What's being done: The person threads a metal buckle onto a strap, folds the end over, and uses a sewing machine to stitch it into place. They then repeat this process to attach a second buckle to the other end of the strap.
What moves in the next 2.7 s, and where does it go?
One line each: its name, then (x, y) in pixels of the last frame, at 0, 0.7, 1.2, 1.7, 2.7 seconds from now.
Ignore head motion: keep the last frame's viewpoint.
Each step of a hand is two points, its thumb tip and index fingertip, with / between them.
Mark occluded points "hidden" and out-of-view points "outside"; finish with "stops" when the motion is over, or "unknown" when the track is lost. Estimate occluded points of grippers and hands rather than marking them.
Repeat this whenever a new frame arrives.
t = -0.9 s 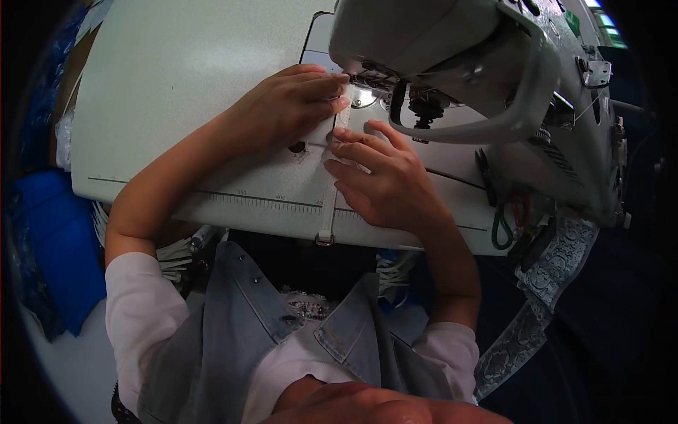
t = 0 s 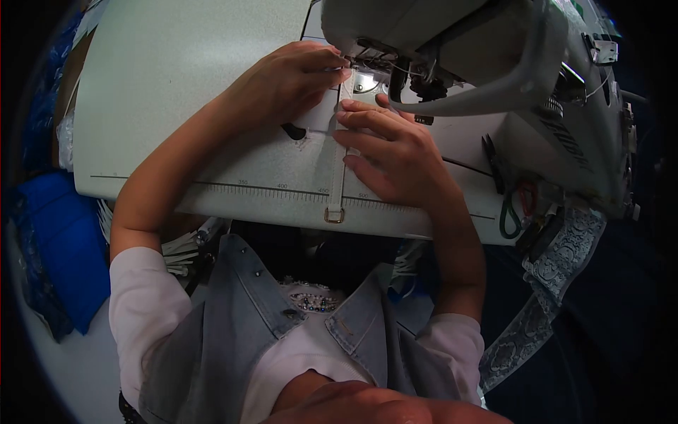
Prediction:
white strap with metal buckle: (340, 143) (338, 136) (339, 122) (300, 138) (268, 255)
left hand: (321, 90)/(345, 73) (325, 83)/(344, 71) (325, 76)/(338, 61) (267, 94)/(284, 81) (138, 204)/(144, 191)
right hand: (356, 160)/(341, 139) (351, 160)/(344, 139) (354, 149)/(343, 121) (321, 236)/(298, 212) (347, 294)/(336, 293)

